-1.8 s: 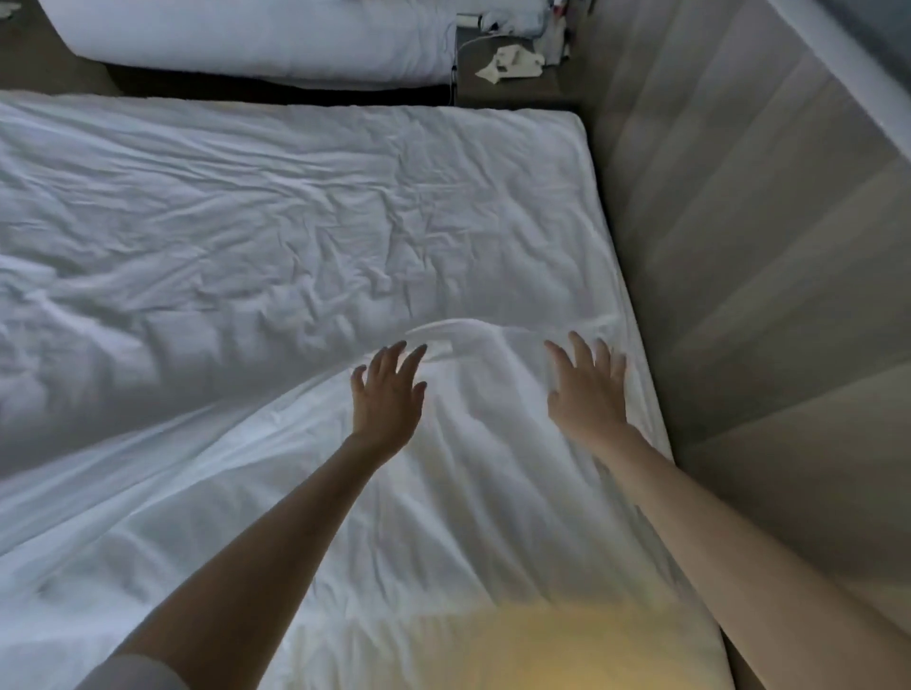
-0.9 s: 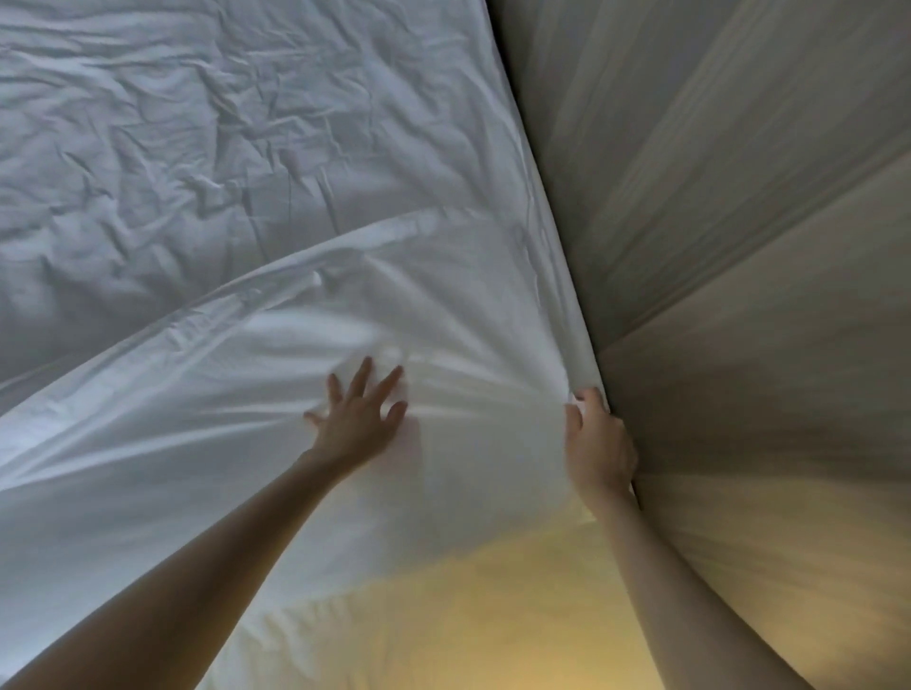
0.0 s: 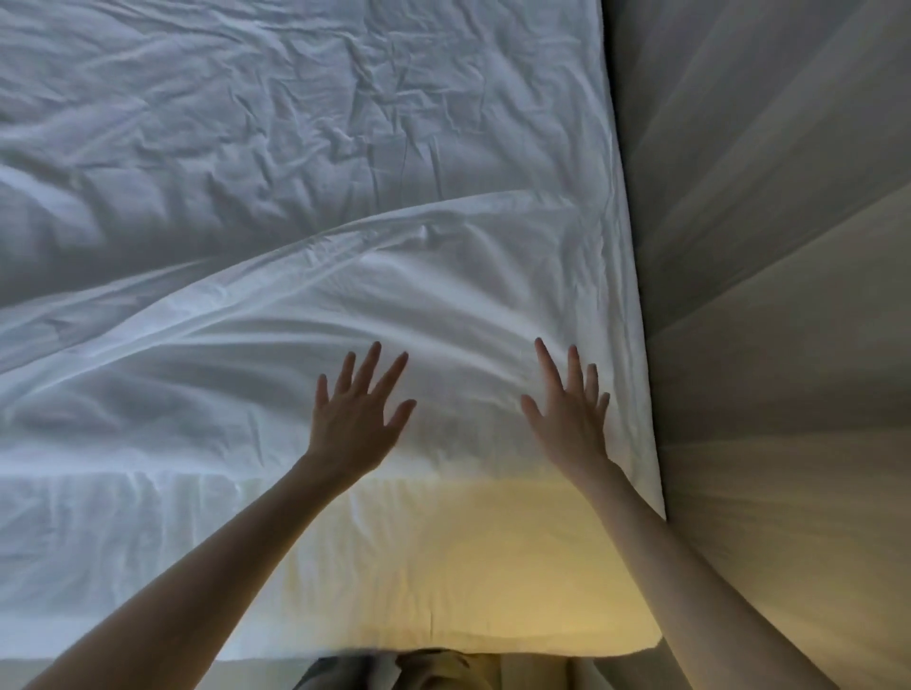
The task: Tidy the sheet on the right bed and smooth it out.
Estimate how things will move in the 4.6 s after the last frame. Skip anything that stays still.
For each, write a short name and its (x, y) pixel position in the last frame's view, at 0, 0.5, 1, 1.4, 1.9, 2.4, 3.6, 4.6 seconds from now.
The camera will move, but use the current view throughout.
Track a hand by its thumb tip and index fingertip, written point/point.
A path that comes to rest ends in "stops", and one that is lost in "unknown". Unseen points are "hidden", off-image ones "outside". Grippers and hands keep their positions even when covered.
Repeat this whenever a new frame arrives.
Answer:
left hand: (414, 401)/(404, 350) outside outside unknown
right hand: (524, 391)/(541, 338) (169, 497)/(131, 414) outside outside outside outside outside outside

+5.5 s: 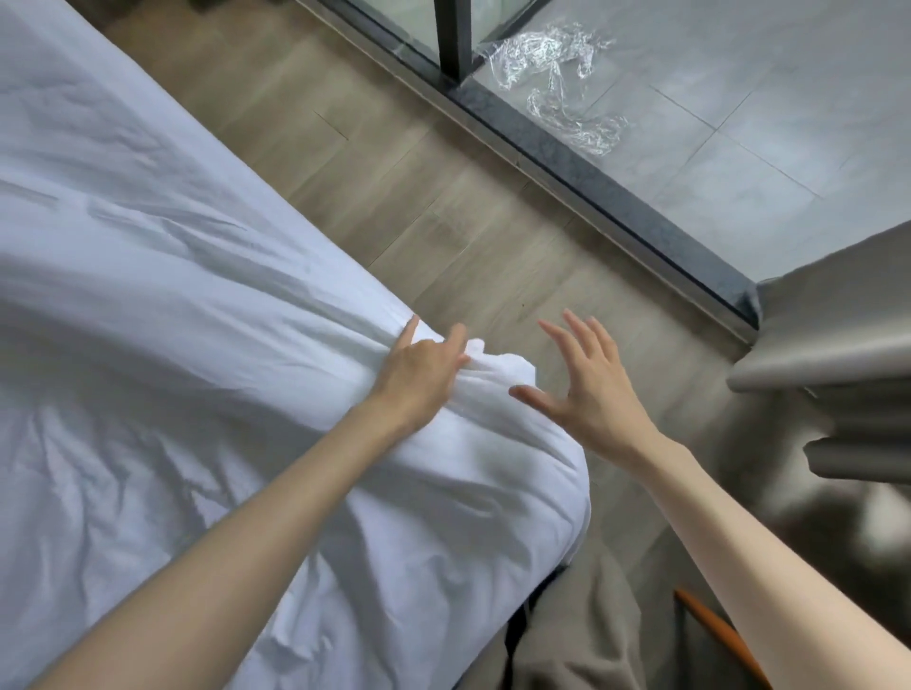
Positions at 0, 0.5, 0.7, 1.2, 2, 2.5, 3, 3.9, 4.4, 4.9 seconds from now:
white bed sheet: (199, 384) (156, 444) (152, 446) (130, 458) outside outside outside (73, 601) (63, 660) (40, 683)
left hand: (460, 347)/(456, 350) (433, 459)/(423, 469) (458, 492)/(449, 435) (325, 677)/(363, 634) outside outside outside outside outside outside
right hand: (511, 388)/(539, 316) (482, 471)/(478, 434) (498, 481)/(507, 446) outside/(518, 664) outside outside outside outside outside outside

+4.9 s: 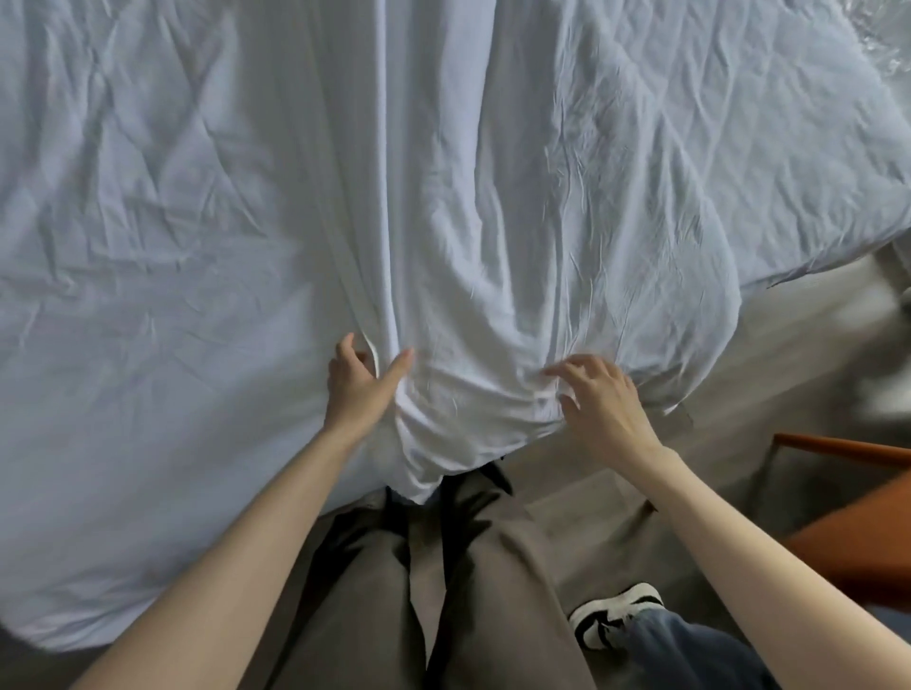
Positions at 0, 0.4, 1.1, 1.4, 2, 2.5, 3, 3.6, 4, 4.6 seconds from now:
white bed sheet: (342, 242) (339, 230) (320, 234) (315, 6) stops
left hand: (405, 351)/(355, 336) (356, 310)/(339, 316) (449, 396)/(442, 339) (391, 383)/(395, 328) outside unknown
right hand: (564, 395)/(545, 367) (522, 388)/(511, 329) (544, 403)/(511, 361) (494, 397)/(480, 333) (169, 651)/(80, 506) unknown

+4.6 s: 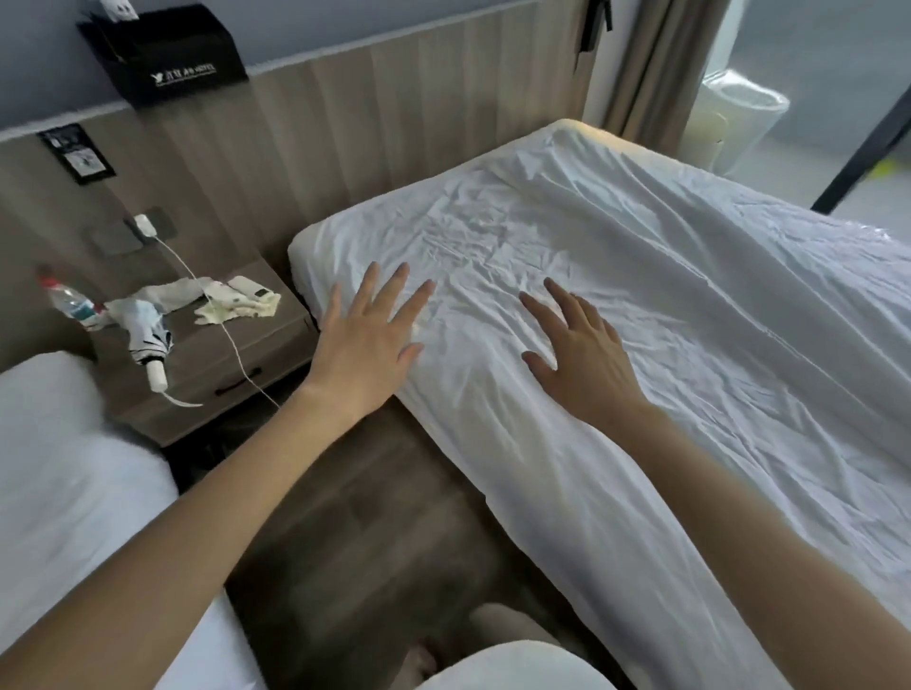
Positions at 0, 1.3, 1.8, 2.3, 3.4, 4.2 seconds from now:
white bed sheet: (669, 327) (669, 327) (669, 327) (569, 273) (521, 285) (539, 291)
left hand: (421, 333)/(426, 269) (511, 127)/(525, 111) (508, 180)/(533, 159) (527, 174)/(543, 171) (454, 212)/(488, 189) (505, 211)/(519, 205)
right hand: (526, 351)/(527, 291) (562, 160)/(575, 140) (572, 201)/(582, 180) (584, 212)/(588, 200) (528, 246)/(537, 217) (555, 224)/(566, 214)

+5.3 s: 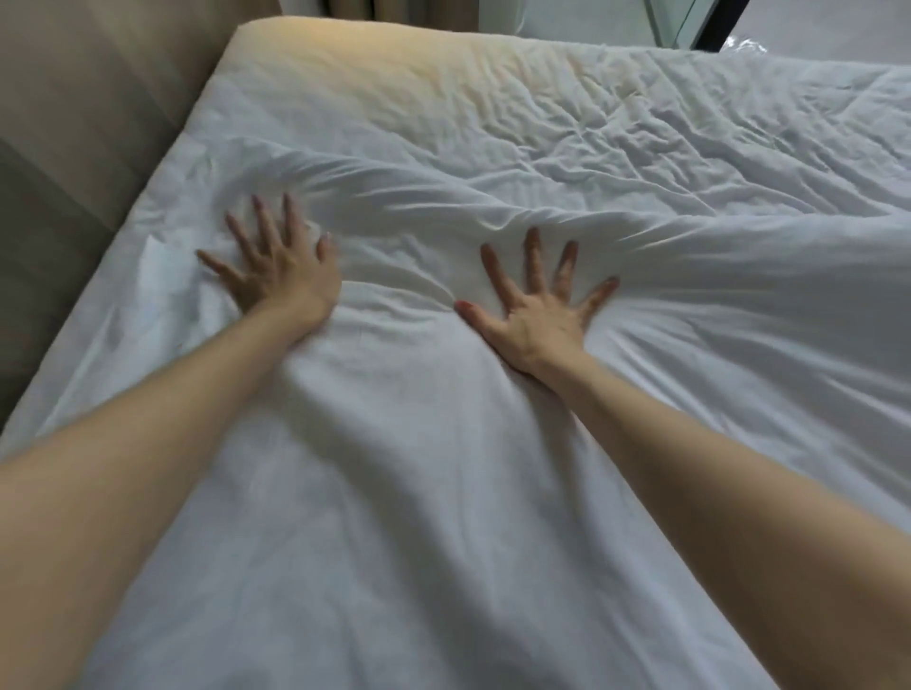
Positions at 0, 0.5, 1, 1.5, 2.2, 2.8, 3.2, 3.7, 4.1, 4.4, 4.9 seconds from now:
white bed sheet: (484, 413) (520, 551) outside stops
left hand: (327, 232)/(287, 193) (275, 531)/(241, 469) unknown
right hand: (461, 302)/(490, 246) (438, 652)/(420, 550) unknown

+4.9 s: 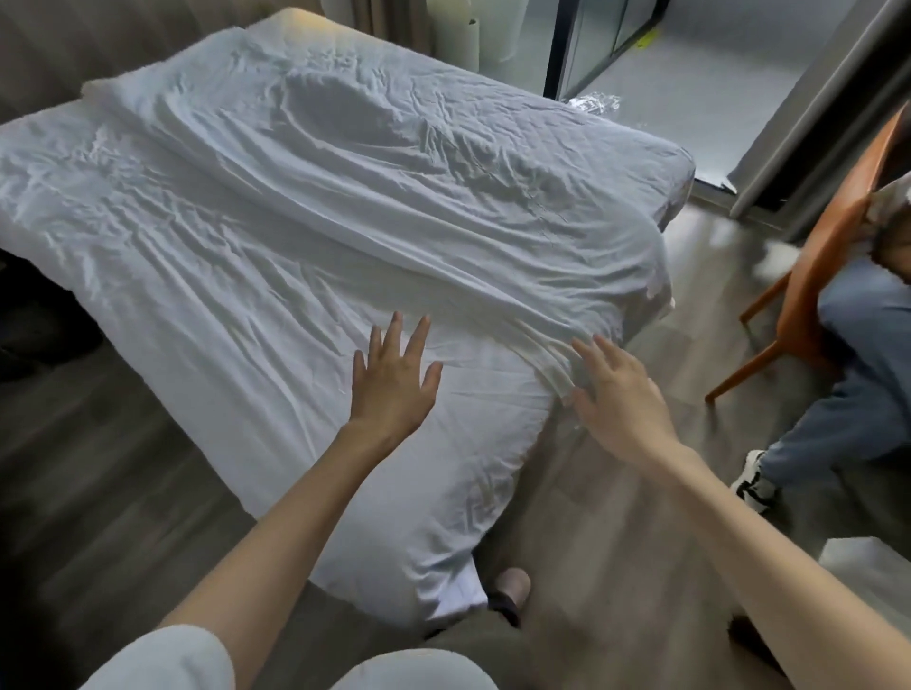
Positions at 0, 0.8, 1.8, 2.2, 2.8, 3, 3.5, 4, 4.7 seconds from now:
white bed sheet: (335, 277) (335, 277) (433, 293) (432, 277) (436, 286) (430, 296) (426, 303) (404, 281) (404, 281)
left hand: (436, 359)/(422, 312) (530, 280)/(486, 282) (506, 294)/(501, 312) (522, 311)/(514, 327) (530, 342)/(537, 363) (550, 358)/(509, 356) (583, 328)/(557, 301) (585, 333)/(554, 291) (583, 470)/(542, 409)
right hand: (575, 388)/(576, 336) (628, 229)/(625, 204) (590, 209)/(605, 210) (618, 211)/(627, 221) (638, 232)/(648, 238) (636, 266)/(628, 236) (613, 280)/(595, 268) (626, 301)/(611, 267) (646, 418)/(615, 362)

